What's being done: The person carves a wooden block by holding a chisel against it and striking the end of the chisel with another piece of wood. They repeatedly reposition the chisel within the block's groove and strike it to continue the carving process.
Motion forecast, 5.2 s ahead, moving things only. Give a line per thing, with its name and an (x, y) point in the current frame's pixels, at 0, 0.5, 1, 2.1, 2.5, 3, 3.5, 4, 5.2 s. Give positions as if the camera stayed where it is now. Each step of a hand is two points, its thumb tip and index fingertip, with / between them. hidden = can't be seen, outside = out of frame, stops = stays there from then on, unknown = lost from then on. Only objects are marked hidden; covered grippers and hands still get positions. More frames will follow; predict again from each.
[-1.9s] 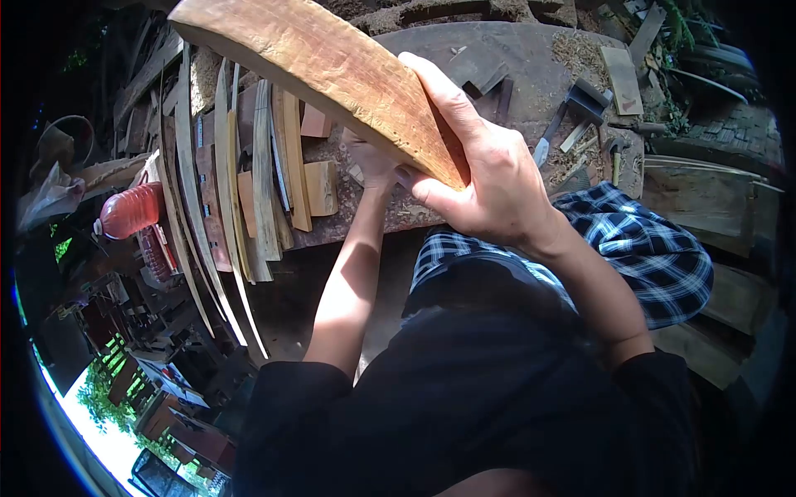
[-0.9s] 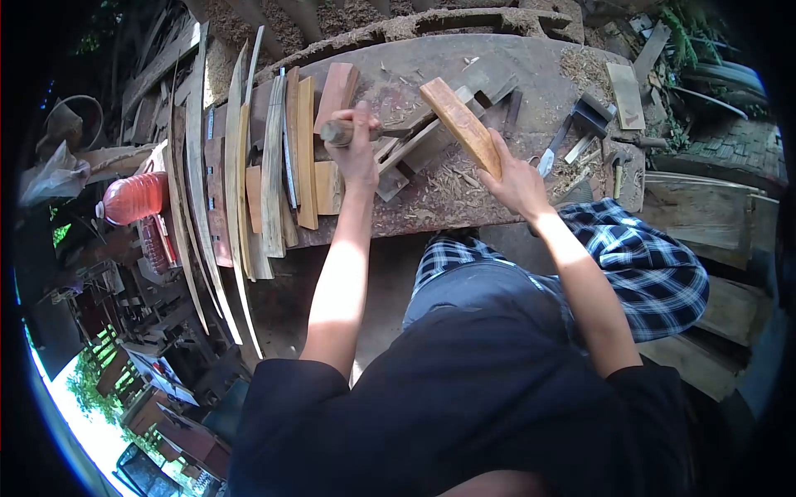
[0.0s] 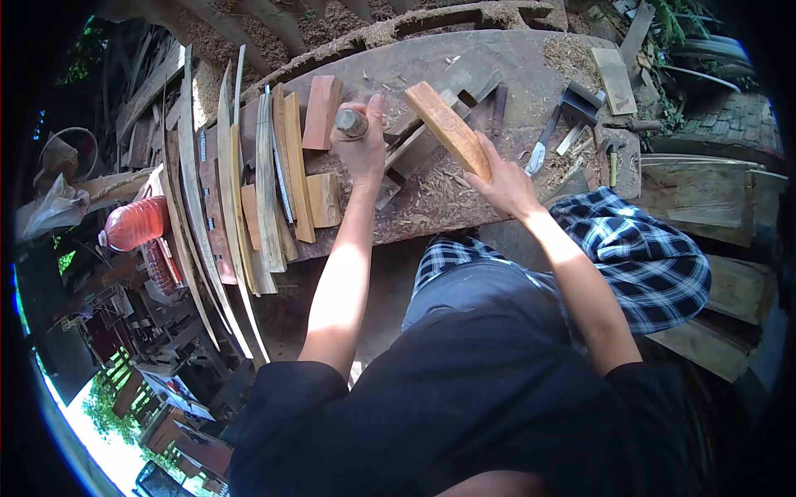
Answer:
orange-brown wooden striking block: (449, 128) (361, 122) (333, 110) (447, 139) (448, 138) (423, 65) (367, 85) (383, 103) (438, 129)
wooden-handled chisel: (356, 125) hidden hidden (351, 132) (356, 121) (371, 123) (373, 126) (376, 130) (345, 154)
left hand: (378, 99)/(374, 115) (387, 122)/(379, 118) (398, 133)/(380, 118) (368, 104)/(364, 117) (383, 95)/(378, 111) (399, 105)/(392, 113) (402, 114)/(401, 113) (404, 115)/(399, 112) (299, 138)/(304, 148)
right hand: (469, 175)/(481, 128) (425, 190)/(402, 104) (413, 195)/(402, 97) (472, 186)/(481, 137) (470, 186)/(480, 139) (441, 141)/(462, 69) (422, 181)/(427, 86) (427, 171)/(433, 95) (461, 178)/(471, 130)

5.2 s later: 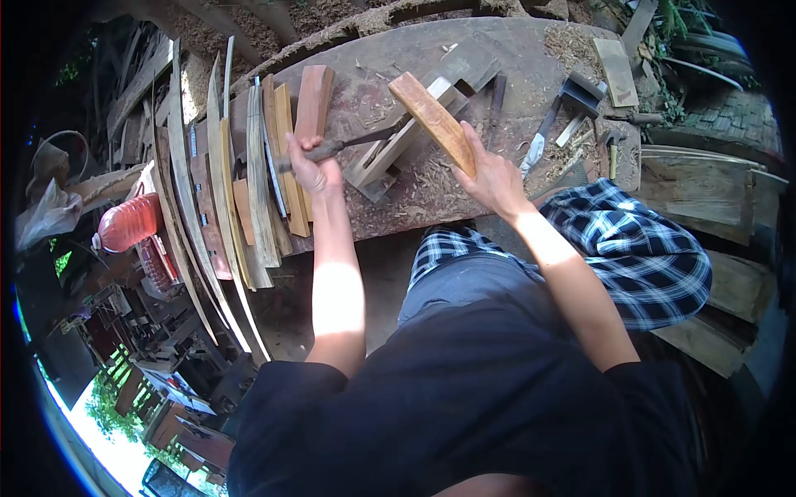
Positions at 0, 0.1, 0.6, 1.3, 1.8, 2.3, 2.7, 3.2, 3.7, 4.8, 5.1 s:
orange-brown wooden striking block: (434, 121) (430, 117) (440, 127) (440, 128) (354, 62) (348, 162) (369, 118) (441, 135) (447, 142) (368, 119) (372, 123)
wooden-handled chisel: (338, 147) (335, 153) (340, 135) (349, 143) (357, 141) (360, 147) (362, 152) (340, 162) (358, 135) (365, 144) (369, 147)
left hand: (290, 131)/(296, 141) (285, 146)/(293, 154) (341, 101)/(335, 115) (364, 111)/(360, 126) (375, 117)/(367, 119) (386, 119)/(380, 133) (380, 133)/(375, 131) (329, 144)/(328, 149) (389, 109)/(381, 123) (398, 125)/(389, 117) (400, 129)/(389, 120)
right hand: (459, 171)/(469, 121) (456, 169)/(466, 118) (464, 178)/(474, 128) (463, 179)/(475, 130) (426, 176)/(434, 62) (421, 223)/(390, 146) (422, 198)/(424, 112) (469, 187)/(476, 136) (473, 194)/(480, 144) (436, 197)/(421, 108) (436, 201)/(422, 115)

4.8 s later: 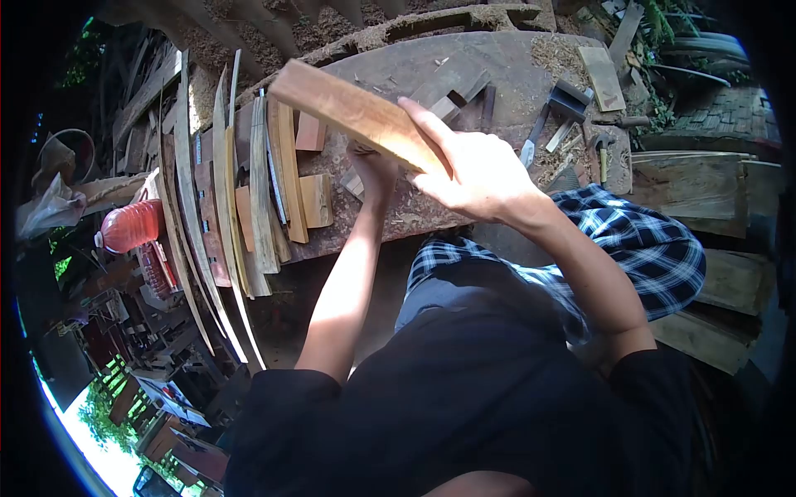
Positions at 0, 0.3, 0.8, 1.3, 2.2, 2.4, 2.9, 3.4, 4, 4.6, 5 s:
orange-brown wooden striking block: (363, 116) (367, 121) (412, 106) (441, 129) (441, 130) (440, 131) (440, 129) (438, 128) (441, 131) (383, 83) (373, 110)
wooden-handled chisel: (362, 147) (365, 150) (367, 133) (344, 138) (348, 118) (363, 129) (372, 127) (360, 128) (376, 123) (390, 121) (372, 124)
left hand: (393, 129)/(384, 122) (395, 132)/(384, 124) (391, 118)/(387, 120) (342, 123)/(340, 127) (366, 90)/(366, 106) (381, 98)/(379, 113) (386, 96)/(382, 111) (374, 97)/(372, 113) (393, 98)/(384, 111) (407, 106)/(393, 111) (408, 117)/(398, 110)
right hand: (426, 186)/(411, 106) (426, 191)/(412, 114) (436, 176)/(449, 114) (465, 176)/(472, 128) (464, 180)/(474, 132) (464, 183)/(473, 135) (463, 178)/(472, 131) (462, 178)/(472, 130) (464, 181)/(475, 135) (441, 155)/(447, 74) (425, 174)/(423, 94)

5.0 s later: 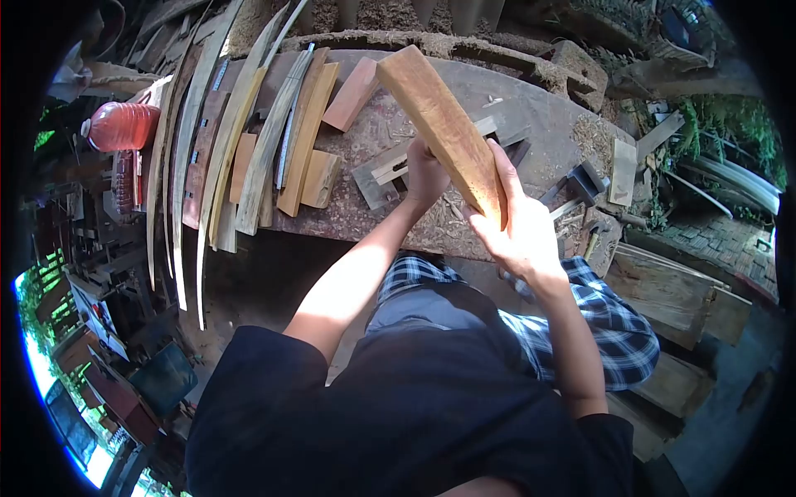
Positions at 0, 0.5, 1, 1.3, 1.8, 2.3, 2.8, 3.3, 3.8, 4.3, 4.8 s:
orange-brown wooden striking block: (448, 132) (488, 143) (482, 170) (483, 171) (482, 170) (435, 136) (476, 134) (478, 161) (480, 162) (480, 163) (441, 129)
wooden-handled chisel: (426, 137) (403, 131) (376, 143) (393, 136) (409, 145) (406, 148) (404, 151) (382, 161) (414, 150) (411, 144) (401, 144)
left hand: (459, 145)/(453, 134) (433, 122)/(420, 127) (366, 116)/(363, 123) (415, 114)/(405, 124) (437, 130)/(426, 139) (442, 153)/(439, 153) (436, 144)/(427, 145) (383, 147)/(381, 152) (447, 136)/(437, 145) (436, 127)/(428, 136) (453, 138)/(451, 136)
right hand: (470, 214)/(498, 140) (482, 202)/(515, 158) (484, 220)/(511, 184) (481, 221)/(509, 185) (482, 219)/(510, 185) (466, 225)/(479, 150) (471, 203)/(504, 151) (478, 211)/(506, 173) (480, 214)/(507, 177) (479, 213)/(506, 177) (472, 217)/(488, 143)

